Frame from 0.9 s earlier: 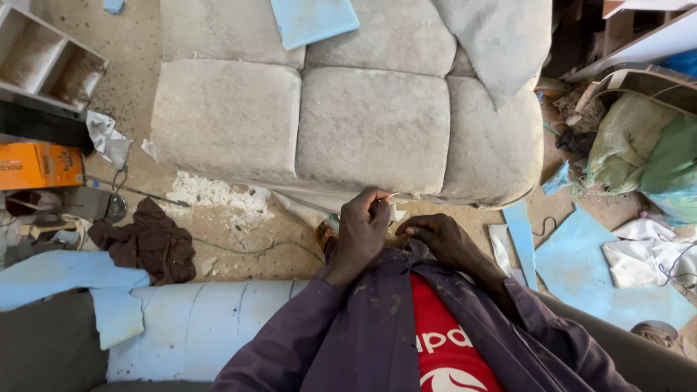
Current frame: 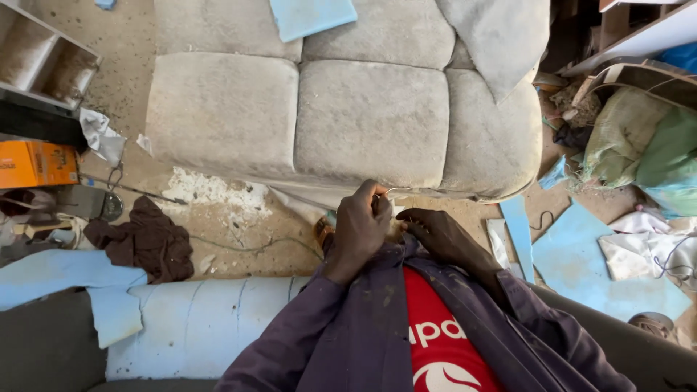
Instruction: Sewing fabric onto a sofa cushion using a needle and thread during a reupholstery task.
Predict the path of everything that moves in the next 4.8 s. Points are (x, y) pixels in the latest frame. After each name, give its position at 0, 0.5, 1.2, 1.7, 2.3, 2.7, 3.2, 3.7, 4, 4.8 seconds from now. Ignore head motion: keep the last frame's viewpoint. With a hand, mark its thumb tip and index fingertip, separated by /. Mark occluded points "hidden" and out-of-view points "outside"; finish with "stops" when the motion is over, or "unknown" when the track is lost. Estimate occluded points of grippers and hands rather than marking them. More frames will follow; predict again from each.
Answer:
curved metal needle: (394, 189) (401, 187) (402, 187) (401, 189) (417, 192) (400, 192) (401, 196) (421, 187) hidden hidden
thin tan sewing thread: hidden hidden (403, 210) (409, 209) (433, 194) (419, 192) (412, 212) (432, 191) (423, 189) hidden
left hand: (382, 201)/(386, 199) (392, 198)/(394, 198) (393, 199)/(393, 202) (390, 199)/(396, 200) (409, 196)/(416, 194) (395, 202)/(392, 201) (394, 206)/(392, 206) (409, 198)/(413, 198) (409, 194)/(412, 191) (437, 199)/(442, 202)
right hand: (403, 223)/(399, 219) (402, 226)/(398, 222) (411, 206)/(410, 210) (425, 201)/(421, 213) (456, 165)/(454, 163) (436, 193)/(447, 173) (421, 230)/(424, 224) (451, 188)/(447, 188) (434, 200)/(442, 197) (443, 214)/(452, 225)

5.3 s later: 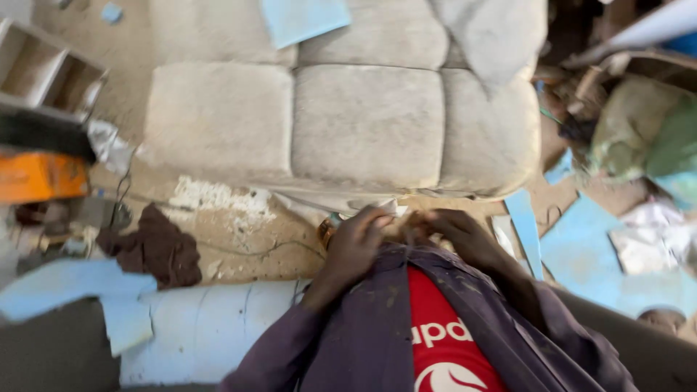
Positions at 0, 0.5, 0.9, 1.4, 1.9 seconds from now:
curved metal needle: hidden (337, 201) (353, 191) (331, 182) (303, 162)
thin tan sewing thread: hidden (385, 236) (379, 223) (383, 214) (354, 237)
left hand: (387, 216)/(396, 217) (338, 210)/(348, 211) (361, 212)/(371, 213) (344, 200)/(353, 199) (315, 180)/(324, 177)
right hand: (422, 215)/(414, 228) (459, 199)/(448, 201) (422, 195)/(415, 213) (430, 182)/(427, 192) (368, 233)/(361, 223)

